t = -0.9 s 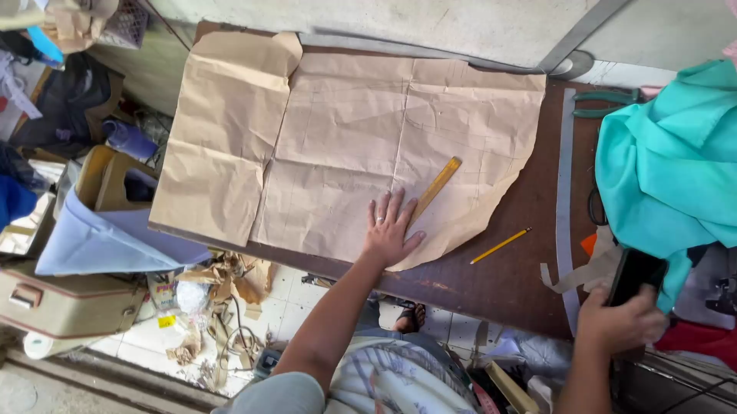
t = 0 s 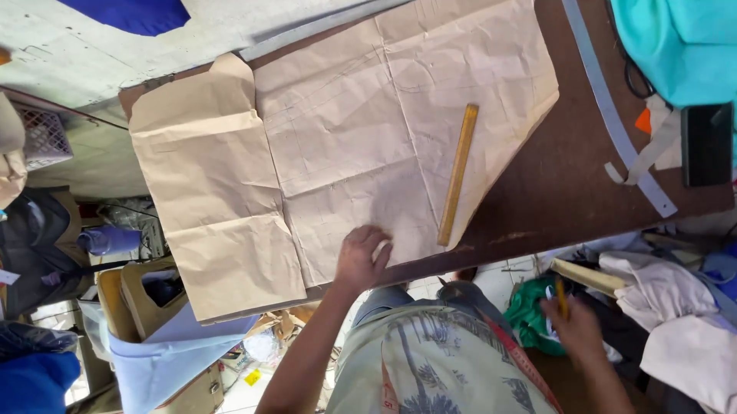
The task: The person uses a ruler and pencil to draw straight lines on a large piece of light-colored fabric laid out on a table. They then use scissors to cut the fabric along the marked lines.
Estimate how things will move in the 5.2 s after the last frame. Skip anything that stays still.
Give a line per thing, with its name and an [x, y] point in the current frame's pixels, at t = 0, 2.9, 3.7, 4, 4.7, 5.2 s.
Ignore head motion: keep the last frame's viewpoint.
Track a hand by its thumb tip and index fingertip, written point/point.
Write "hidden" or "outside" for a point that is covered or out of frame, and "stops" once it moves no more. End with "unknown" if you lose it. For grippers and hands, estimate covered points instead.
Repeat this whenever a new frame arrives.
wooden ruler: [458, 175] [461, 165] [479, 118] [476, 109] stops
yellow pencil: [562, 299] outside [647, 233] [664, 284] [547, 138] [541, 127]
left hand: [391, 249]/[390, 245] [432, 175]/[432, 168] [443, 125]/[452, 117] [443, 115]/[449, 110] [443, 121]/[445, 115] [441, 120]/[442, 115]
right hand: [543, 300]/[549, 314] [735, 269]/outside [609, 264]/[628, 230] [616, 260]/[615, 245] [512, 132]/[513, 121] [509, 124]/[505, 120]

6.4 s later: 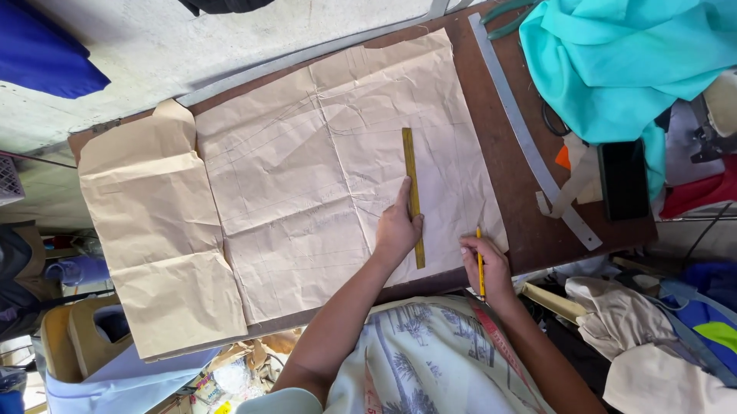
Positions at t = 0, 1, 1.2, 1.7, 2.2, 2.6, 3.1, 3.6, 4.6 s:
wooden ruler: [413, 198] [414, 196] [413, 196] [413, 195] [414, 195] [413, 195] [413, 198] [413, 198] [415, 228]
yellow pencil: [480, 263] [496, 278] [487, 263] [468, 232] [452, 207] [448, 208] [451, 194] [435, 217] [460, 231]
left hand: [421, 218]/[409, 179] [421, 218]/[409, 179] [419, 215]/[407, 178] [421, 215]/[409, 178] [422, 217]/[409, 179] [422, 217]/[409, 179] [422, 219]/[409, 180] [422, 219]/[409, 180] [422, 247]/[410, 210]
right hand: [464, 247]/[459, 240] [472, 260]/[459, 259] [494, 408]/[482, 404] outside [433, 196]/[433, 190] [430, 194]/[428, 190] [433, 184]/[430, 195] [430, 191]/[434, 199] [448, 213]/[443, 205]

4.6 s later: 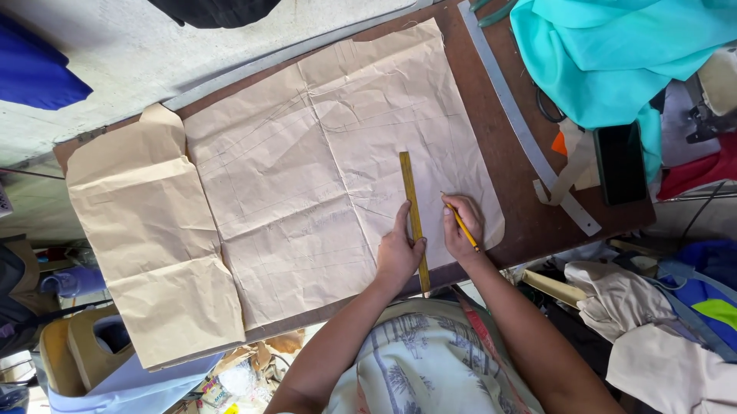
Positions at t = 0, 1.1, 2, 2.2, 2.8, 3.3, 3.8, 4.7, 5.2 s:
wooden ruler: [415, 222] [415, 226] [417, 226] [415, 225] [377, 213] [379, 213] [400, 209] [418, 199] [418, 200]
yellow pencil: [461, 223] [438, 173] [452, 231] [450, 232] [458, 234] [461, 237] [463, 239] [463, 210] [445, 196]
left hand: [423, 242]/[409, 204] [423, 247]/[407, 208] [423, 246]/[407, 208] [423, 246]/[407, 207] [394, 239]/[381, 204] [387, 235]/[386, 198] [406, 232]/[399, 178] [426, 233]/[410, 170] [426, 232]/[411, 169]
right hand: [448, 205]/[443, 198] [424, 165]/[422, 160] [438, 222]/[437, 218] [438, 220]/[436, 216] [448, 227]/[445, 216] [449, 234]/[446, 221] [447, 236]/[446, 222] [455, 213]/[456, 199] [444, 206]/[445, 192]

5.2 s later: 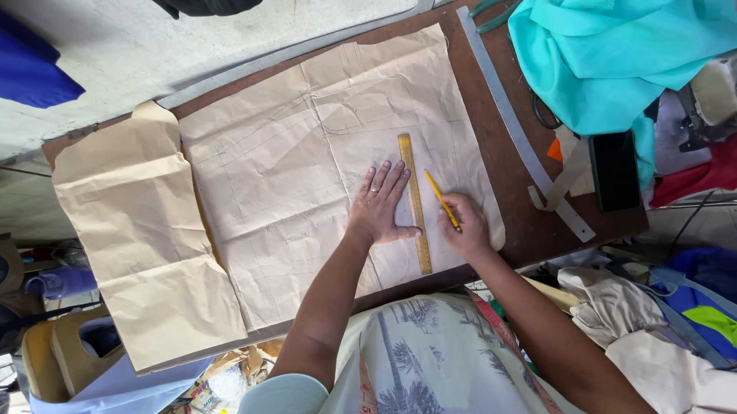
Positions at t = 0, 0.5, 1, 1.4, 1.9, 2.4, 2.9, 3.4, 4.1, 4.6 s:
wooden ruler: [415, 204] [413, 204] [397, 207] [337, 196] [345, 197] [337, 197] stops
yellow pencil: [442, 200] [428, 178] [512, 275] [462, 241] [485, 253] [510, 265] [536, 278] [504, 283] [473, 287] [479, 284]
metal L-square ruler: [374, 23] [374, 23] [374, 23] [374, 23] [368, 20] outside [417, 154] [384, 203] [380, 204] [378, 203]
left hand: [422, 236]/[408, 173] [422, 235]/[407, 172] [405, 234]/[388, 174] [347, 213]/[326, 164] [370, 255]/[368, 226] [345, 202]/[342, 187] [418, 251]/[420, 228] [409, 267]/[415, 249] [413, 238]/[408, 203] [412, 237]/[407, 202]
right hand: [441, 210]/[442, 196] [426, 188]/[424, 177] [506, 283]/[507, 266] [450, 254]/[444, 242] outside outside [505, 280]/[516, 243] [461, 283]/[459, 284] [456, 274]/[458, 276] [455, 273]/[456, 276]

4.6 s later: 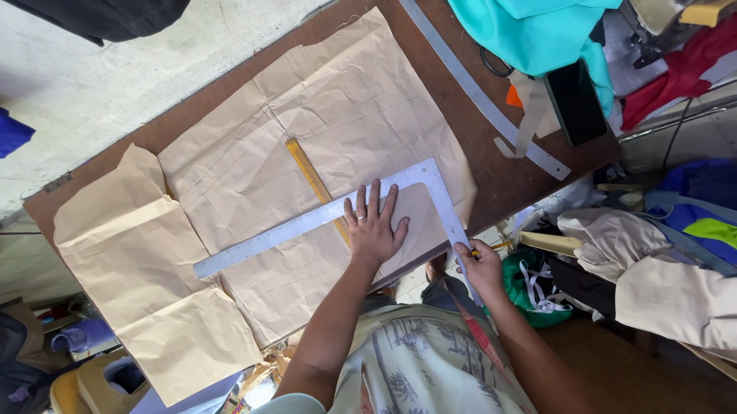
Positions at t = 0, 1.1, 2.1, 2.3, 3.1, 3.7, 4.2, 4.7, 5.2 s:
yellow pencil: [481, 251] [501, 214] [505, 214] [506, 214] [505, 213] [461, 184] [411, 163] [412, 160] [454, 145]
right hand: [456, 245]/[458, 248] [456, 224]/[468, 211] [453, 225]/[467, 210] [454, 224]/[468, 210] [455, 225]/[468, 210] [475, 190]/[472, 163] [405, 165]/[404, 164] [405, 162]/[406, 164] [444, 148]/[450, 147]

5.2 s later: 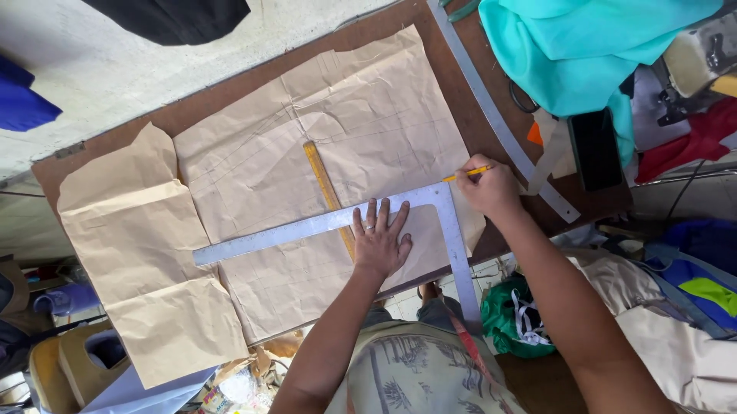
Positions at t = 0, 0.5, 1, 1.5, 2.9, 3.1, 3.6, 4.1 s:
yellow pencil: [468, 174] [480, 183] [476, 170] [504, 170] [511, 166] [478, 197] [468, 160] [472, 164]
metal L-square ruler: [382, 206] [400, 205] [399, 202] [405, 201] [404, 206] [401, 206] [406, 172] [407, 171]
left hand: [408, 238]/[407, 205] [431, 231]/[428, 199] [431, 232]/[428, 199] [432, 232]/[429, 200] [430, 231]/[428, 203] [389, 221]/[378, 199] [381, 187]/[379, 169] [381, 186]/[377, 169]
right hand: [458, 175]/[463, 174] [478, 183]/[468, 170] [464, 171]/[463, 172] [491, 163]/[487, 160] [491, 152]/[484, 148] [464, 195]/[458, 182] [458, 170]/[454, 147] [459, 170]/[459, 147]

